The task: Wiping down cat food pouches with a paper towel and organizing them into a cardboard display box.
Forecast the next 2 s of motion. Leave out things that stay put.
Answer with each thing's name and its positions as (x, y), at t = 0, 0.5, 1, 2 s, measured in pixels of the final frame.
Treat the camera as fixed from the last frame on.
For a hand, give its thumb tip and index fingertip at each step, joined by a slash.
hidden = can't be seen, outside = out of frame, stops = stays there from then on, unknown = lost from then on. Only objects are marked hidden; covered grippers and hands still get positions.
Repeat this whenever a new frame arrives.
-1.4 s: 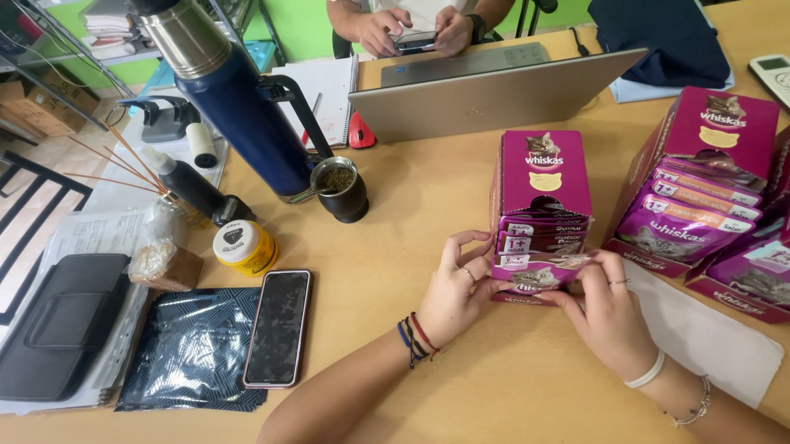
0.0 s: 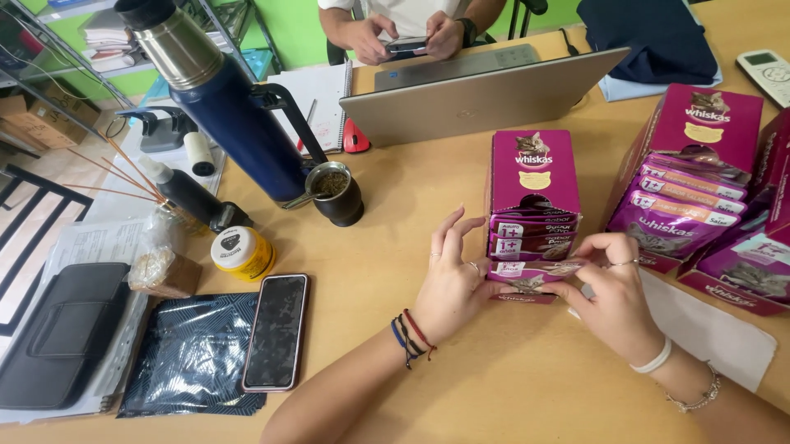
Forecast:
right hand: (546, 286)/(567, 275) (540, 289)/(553, 271) (544, 292)/(535, 277) (546, 267)/(560, 261)

